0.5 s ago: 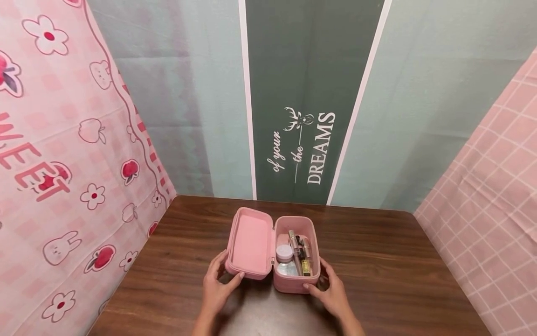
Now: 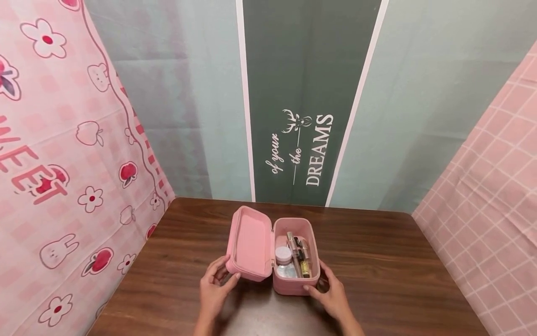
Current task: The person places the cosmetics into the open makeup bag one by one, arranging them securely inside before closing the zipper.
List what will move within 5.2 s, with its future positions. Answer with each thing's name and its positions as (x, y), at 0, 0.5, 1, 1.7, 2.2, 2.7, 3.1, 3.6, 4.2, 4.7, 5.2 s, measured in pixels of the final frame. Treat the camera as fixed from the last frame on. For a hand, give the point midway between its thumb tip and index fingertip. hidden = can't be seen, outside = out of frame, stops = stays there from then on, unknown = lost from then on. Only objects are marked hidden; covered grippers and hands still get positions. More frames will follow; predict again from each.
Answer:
pink makeup case with silver handle: (277, 253) (278, 252) (281, 251) (286, 252) (291, 250) stops
left hand: (237, 269) (237, 265) (250, 258) (269, 263) (281, 268) (293, 274) (288, 271) (268, 267) (273, 264) (268, 269) (268, 274)
right hand: (317, 277) (318, 278) (317, 279) (316, 279) (316, 278) (315, 281) (317, 282) (331, 266) (295, 240) (291, 242) (290, 242)

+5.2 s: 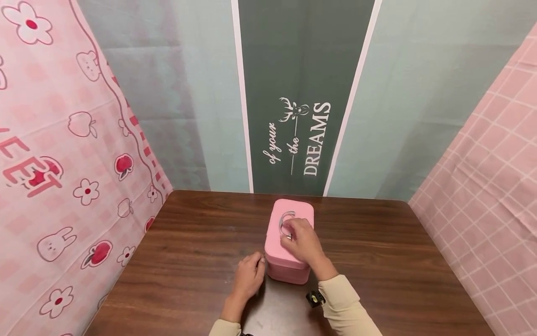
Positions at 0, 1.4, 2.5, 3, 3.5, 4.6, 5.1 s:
right hand: (288, 233) (280, 225) (284, 221) (281, 223) (290, 222) (297, 216) (298, 218)

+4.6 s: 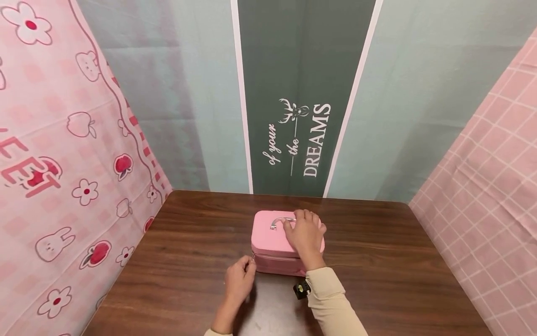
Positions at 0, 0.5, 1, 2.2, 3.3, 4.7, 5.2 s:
left hand: (257, 268) (257, 268) (255, 268) (262, 259) (263, 257) (264, 263) (264, 262)
right hand: (296, 218) (297, 220) (300, 222) (304, 223) (283, 226) (277, 226) (278, 225)

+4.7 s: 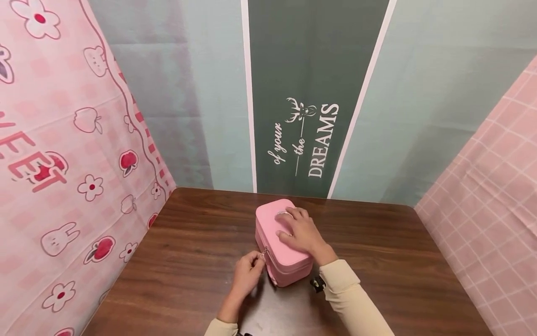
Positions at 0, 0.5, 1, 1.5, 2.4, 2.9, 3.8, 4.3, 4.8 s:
right hand: (282, 227) (283, 225) (289, 218) (286, 221) (284, 223) (290, 221) (280, 225) (280, 223) (287, 222)

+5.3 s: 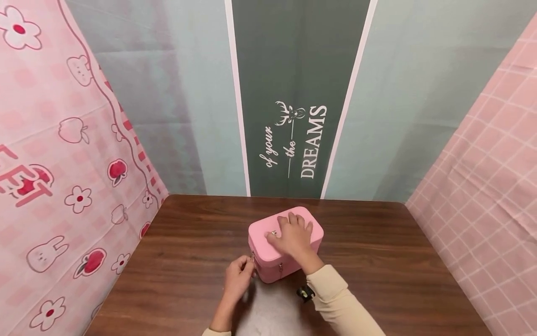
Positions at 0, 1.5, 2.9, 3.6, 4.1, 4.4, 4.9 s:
left hand: (258, 270) (257, 271) (264, 268) (254, 247) (259, 236) stops
right hand: (277, 227) (279, 221) (283, 227) (305, 226) (323, 227) (323, 228) (321, 231)

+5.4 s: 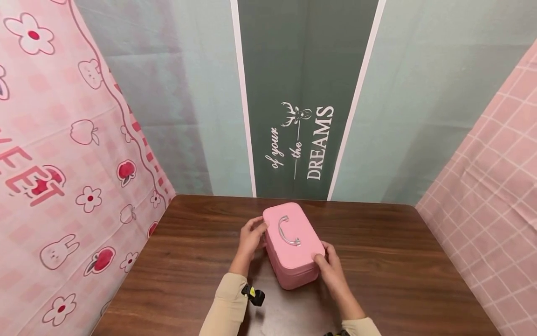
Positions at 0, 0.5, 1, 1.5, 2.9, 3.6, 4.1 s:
left hand: (270, 221) (272, 220) (279, 250) (283, 255) (262, 240) (284, 255) (280, 254)
right hand: (323, 252) (321, 252) (318, 227) (314, 226) (319, 244) (310, 223) (313, 225)

